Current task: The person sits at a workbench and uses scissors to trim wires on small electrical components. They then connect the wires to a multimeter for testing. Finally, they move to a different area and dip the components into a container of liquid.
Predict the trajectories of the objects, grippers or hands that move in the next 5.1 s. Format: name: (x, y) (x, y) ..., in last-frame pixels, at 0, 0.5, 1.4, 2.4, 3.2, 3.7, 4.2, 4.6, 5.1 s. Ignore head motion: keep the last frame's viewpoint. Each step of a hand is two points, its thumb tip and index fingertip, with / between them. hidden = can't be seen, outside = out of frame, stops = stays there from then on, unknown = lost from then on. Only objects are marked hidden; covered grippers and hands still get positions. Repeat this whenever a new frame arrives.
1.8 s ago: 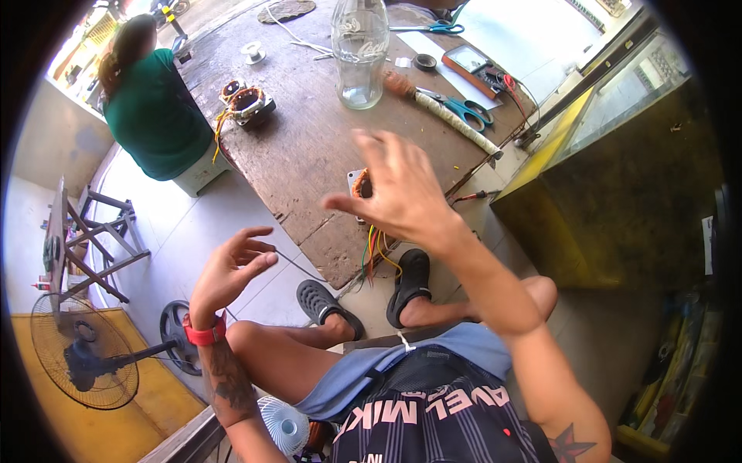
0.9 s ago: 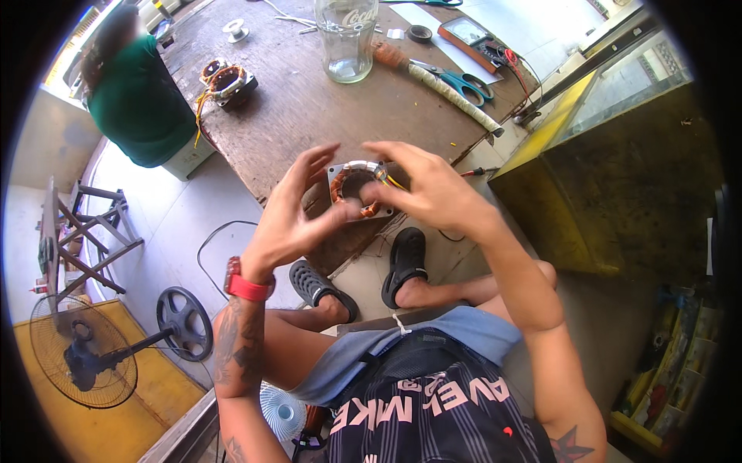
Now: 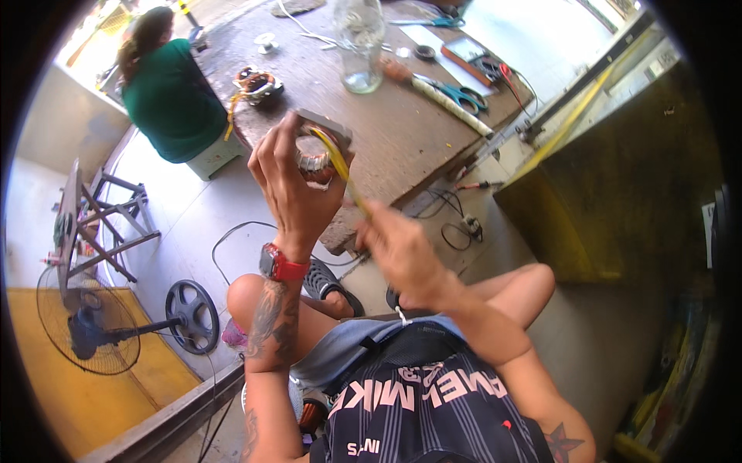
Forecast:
copper-wound motor stator with colored lead wires: (321, 148) (311, 171) (322, 165) (321, 151) (322, 149) (370, 164) stops
teal-handled scissors: (456, 94) (456, 94) (456, 94) hidden (456, 172) (460, 210) (429, 228) (422, 222) (420, 228)
left hand: (339, 155)/(296, 111) (249, 162)/(322, 133) (269, 174)/(314, 136) (314, 176)/(308, 124) (303, 135)/(283, 124) (367, 133)/(373, 133) stops
right hand: (359, 231)/(354, 197) (391, 171)/(390, 153) (317, 206)/(329, 182) (441, 56)/(446, 46) (459, 167)/(457, 120) (433, 188)/(442, 173) (402, 199)/(400, 189) (392, 198)/(395, 193) (386, 199)/(390, 192)

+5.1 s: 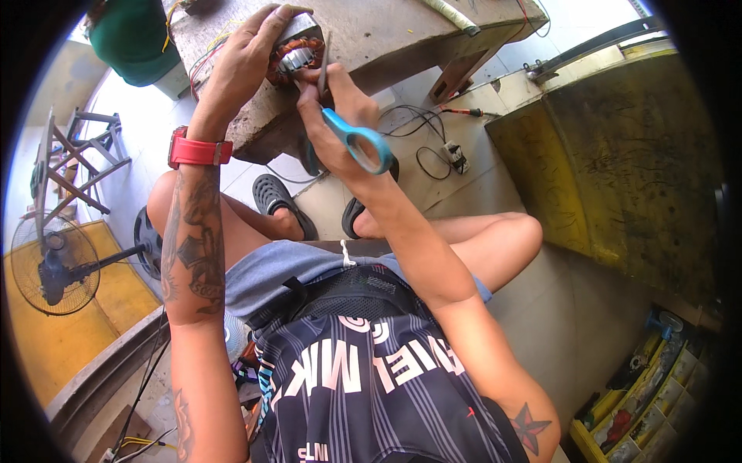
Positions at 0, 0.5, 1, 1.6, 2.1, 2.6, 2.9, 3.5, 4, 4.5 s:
copper-wound motor stator with colored lead wires: (297, 53) (297, 53) (295, 52) (302, 47) (325, 48) (320, 39) (312, 43) (314, 43) (313, 45) (318, 41)
teal-handled scissors: (333, 118) (338, 107) (330, 105) (347, 96) (367, 102) (359, 100) (363, 104) (344, 122) (378, 135) (354, 91)
left hand: (279, 14)/(299, 13) (283, 13)/(301, 12) outside outside/(294, 10) (318, 57)/(347, 1) outside/(319, 1) outside/(308, 5) outside/(306, 7) outside/(307, 5) outside
right hand: (303, 87)/(310, 78) (314, 81)/(325, 76) (312, 83)/(318, 74) (320, 70)/(322, 63) (339, 69)/(348, 68) (342, 71)/(353, 72) (343, 66)/(343, 58) (323, 85)/(330, 83) (373, 97)/(362, 88) (332, 70)/(338, 69)

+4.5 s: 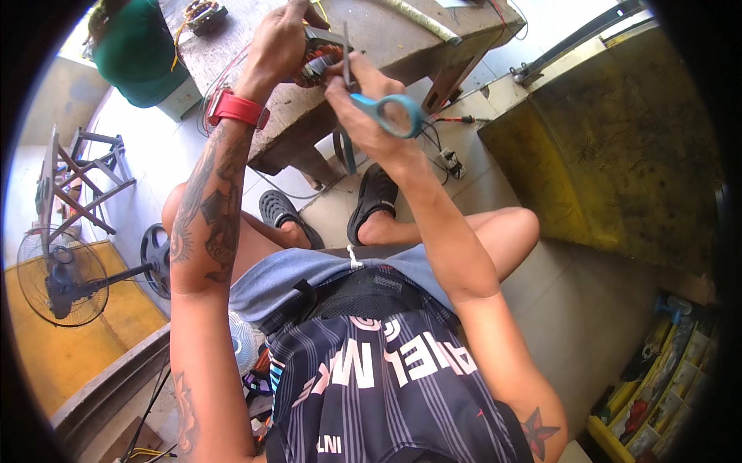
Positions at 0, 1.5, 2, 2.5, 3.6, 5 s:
copper-wound motor stator with colored lead wires: (320, 59) (338, 62) (338, 60) (339, 61) (333, 55) (341, 52)
teal-handled scissors: (357, 101) (386, 118) (399, 121) (375, 110) (363, 112) (391, 102)
left hand: outside/(319, 16) (344, 42)/(349, 5) (344, 48)/outside (347, 35)/outside outside/(327, 14) outside/(340, 8)
right hand: (335, 85)/(340, 83) (367, 93)/(371, 90) (378, 87)/(377, 83) (355, 86)/(364, 86) (339, 85)/(348, 84) (367, 72)/(372, 71)

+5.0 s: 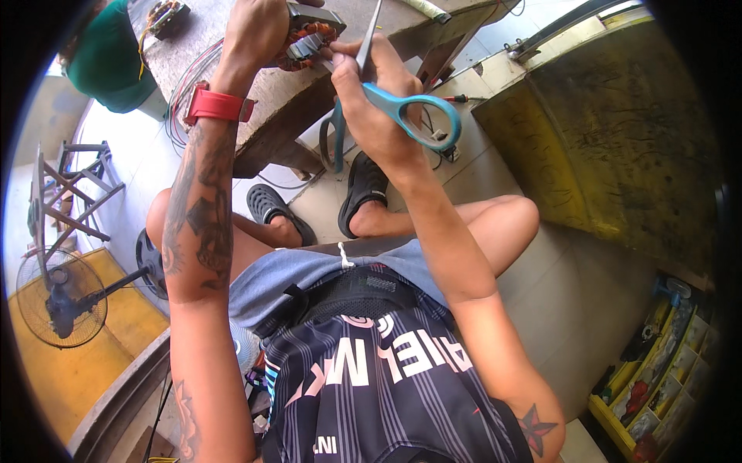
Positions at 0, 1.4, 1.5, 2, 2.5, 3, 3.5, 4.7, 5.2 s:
copper-wound motor stator with colored lead wires: (310, 38) (331, 43) (331, 42) (324, 34) (311, 38) (330, 40) (336, 32) (250, 193) (201, 212)
teal-handled scissors: (368, 91) (379, 100) (382, 99) (372, 87) (348, 107) (365, 88) (433, 137) (288, 37) (288, 28)
left hand: outside (314, 37)/(322, 21) (312, 40)/(323, 24) outside outside outside outside (196, 189)/(256, 156) (158, 231)/(192, 185)
right hand: (337, 60)/(343, 58) (352, 72)/(361, 67) (354, 72)/(364, 66) (342, 65)/(347, 61) (322, 67)/(329, 62) (344, 59)/(355, 57) (409, 94)/(409, 86) (308, 25)/(272, 9) (272, 73)/(296, 20)

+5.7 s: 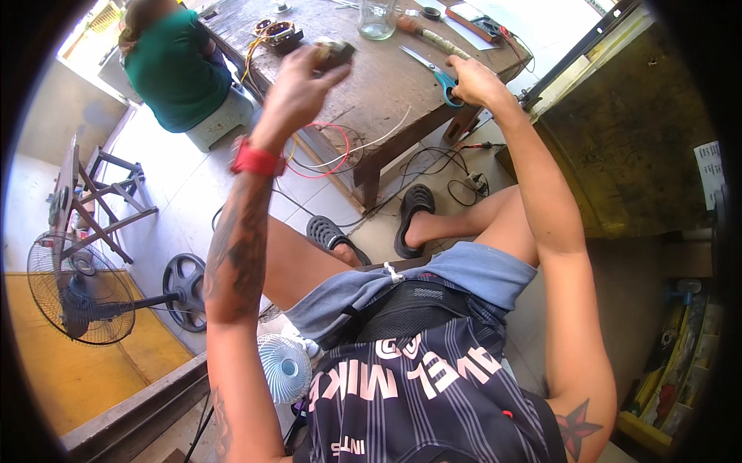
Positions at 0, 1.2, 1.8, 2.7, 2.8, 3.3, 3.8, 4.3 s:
copper-wound motor stator with colored lead wires: (332, 54) (366, 73) stops
teal-handled scissors: (439, 76) (402, 181) (392, 176) (438, 159) (443, 153) (433, 137) (441, 138) (440, 137)
left hand: (346, 70)/(329, 55) (302, 140)/(300, 133) (294, 162)/(292, 128) (389, 115)/(398, 115) (382, 114)/(390, 111) (389, 121)/(394, 122) (386, 126)/(391, 123) (388, 134)/(390, 123)
right hand: (447, 89)/(447, 64) (389, 213)/(407, 175) (384, 205)/(396, 165) (411, 183)/(426, 165) (420, 171)/(443, 147) (430, 158)/(443, 133) (433, 154)/(447, 131) (446, 141)/(452, 132)

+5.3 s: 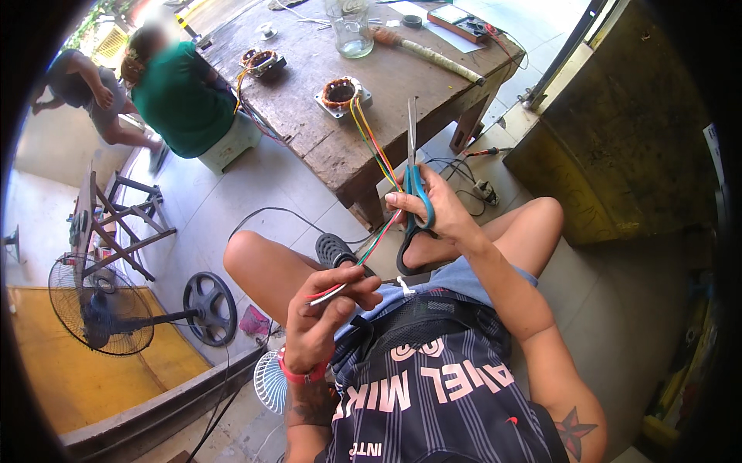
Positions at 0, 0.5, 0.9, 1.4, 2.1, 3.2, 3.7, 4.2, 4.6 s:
teal-handled scissors: (413, 179) (422, 196) (380, 204) (371, 205) (375, 204) (386, 207) (379, 214) (402, 195) (382, 207)
left hand: (343, 294)/(353, 269) (324, 204)/(332, 193) (330, 204)/(336, 197) (323, 210)/(329, 198) (330, 209)/(340, 204) (345, 210)/(347, 203) (330, 218)/(333, 207) (333, 214)/(340, 206) (343, 212)/(344, 202)
right hand: (390, 197)/(398, 183) (400, 215)/(415, 184) (380, 232)/(387, 194) (384, 224)/(379, 194) (384, 215)/(380, 191) (407, 220)/(398, 200) (404, 223)/(394, 200) (404, 206)/(404, 185) (403, 220)/(400, 199)

